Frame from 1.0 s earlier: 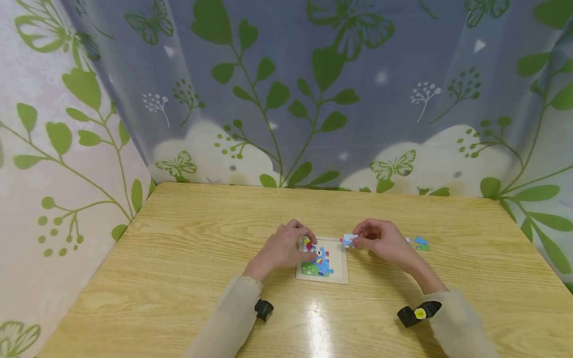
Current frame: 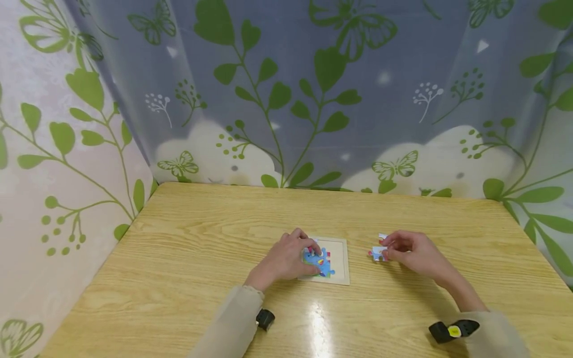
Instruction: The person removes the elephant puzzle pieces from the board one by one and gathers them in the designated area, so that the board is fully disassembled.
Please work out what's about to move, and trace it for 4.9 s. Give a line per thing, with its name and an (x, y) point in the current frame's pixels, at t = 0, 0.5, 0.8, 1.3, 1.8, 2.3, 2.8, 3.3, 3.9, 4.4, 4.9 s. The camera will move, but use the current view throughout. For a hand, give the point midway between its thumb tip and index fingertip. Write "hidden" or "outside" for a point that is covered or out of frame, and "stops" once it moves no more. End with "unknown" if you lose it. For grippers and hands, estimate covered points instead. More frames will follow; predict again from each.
right hand: (378, 245) (387, 249) (386, 250) (384, 249) (367, 245) (344, 246) (330, 247) (324, 248) stops

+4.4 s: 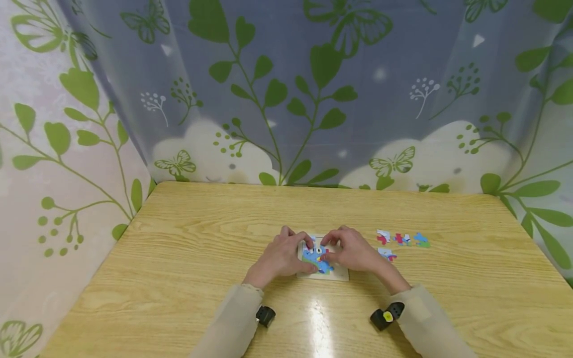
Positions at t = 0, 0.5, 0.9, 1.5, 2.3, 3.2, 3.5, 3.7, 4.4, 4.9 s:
blue puzzle piece with elephant eye: (320, 253) (320, 253) (319, 252) (319, 253) (319, 253) (319, 252) (320, 252) (325, 252) (346, 256) (366, 256)
right hand: (320, 249) (320, 248) (320, 248) (320, 247) (320, 248) (322, 243) (324, 242) (328, 240) (347, 244) (366, 244)

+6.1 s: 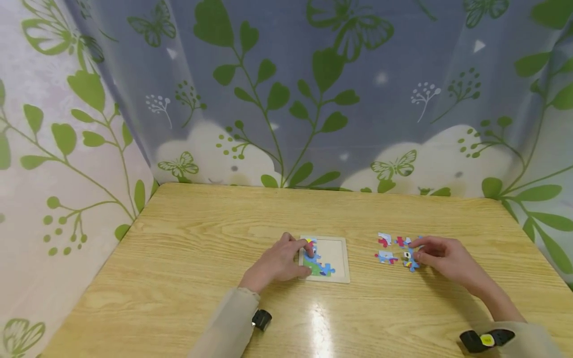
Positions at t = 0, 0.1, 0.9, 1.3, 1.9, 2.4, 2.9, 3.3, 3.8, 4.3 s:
right hand: (406, 246) (407, 247) (404, 247) (404, 248) (404, 247) (386, 246) (367, 247) (352, 249) (337, 256) (328, 261)

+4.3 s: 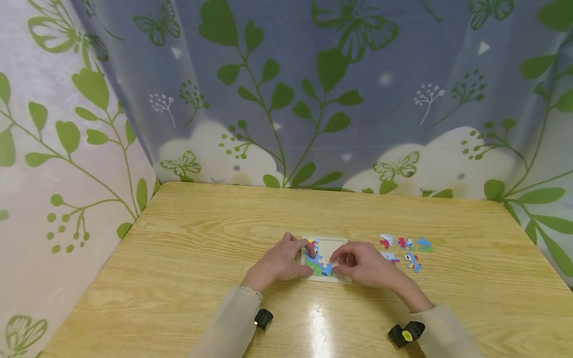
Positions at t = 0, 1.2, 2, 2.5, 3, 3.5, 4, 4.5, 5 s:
blue and green puzzle piece with elephant foot: (326, 271) (327, 269) (326, 269) (328, 269) (336, 265) (349, 265) (366, 263) (381, 262) (399, 260)
right hand: (330, 261) (330, 265) (331, 264) (334, 261) (342, 259) (354, 258) (370, 255) (383, 253) (402, 251)

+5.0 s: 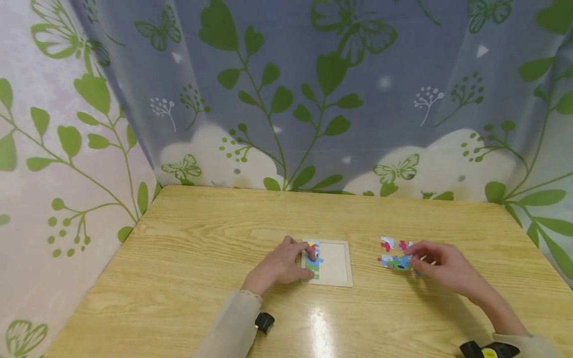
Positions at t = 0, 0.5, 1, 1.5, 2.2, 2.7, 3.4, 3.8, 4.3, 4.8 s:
blue and green puzzle piece with elephant foot: (400, 263) (416, 262) (431, 263) stops
left hand: (312, 264) (312, 264) (312, 264) (312, 264) (311, 264) (311, 260) (304, 244) stops
right hand: (402, 254) (418, 253) (432, 255) (436, 255) (433, 255) (427, 252) (392, 243) (371, 239) (348, 236) (327, 237)

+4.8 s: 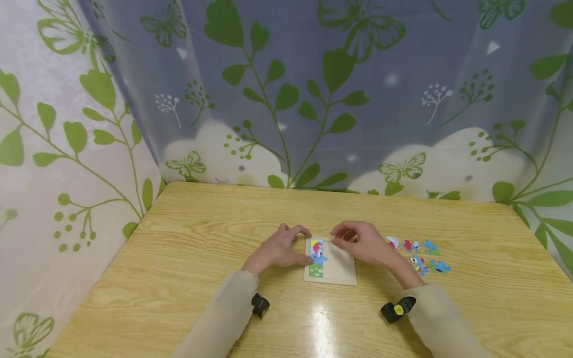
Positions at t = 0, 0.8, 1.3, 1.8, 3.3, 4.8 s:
yellow and red corner puzzle piece: (317, 246) (317, 246) (316, 245) (317, 244) (332, 249) (379, 272)
right hand: (331, 235) (320, 241) (320, 241) (320, 237) (335, 240) (380, 263)

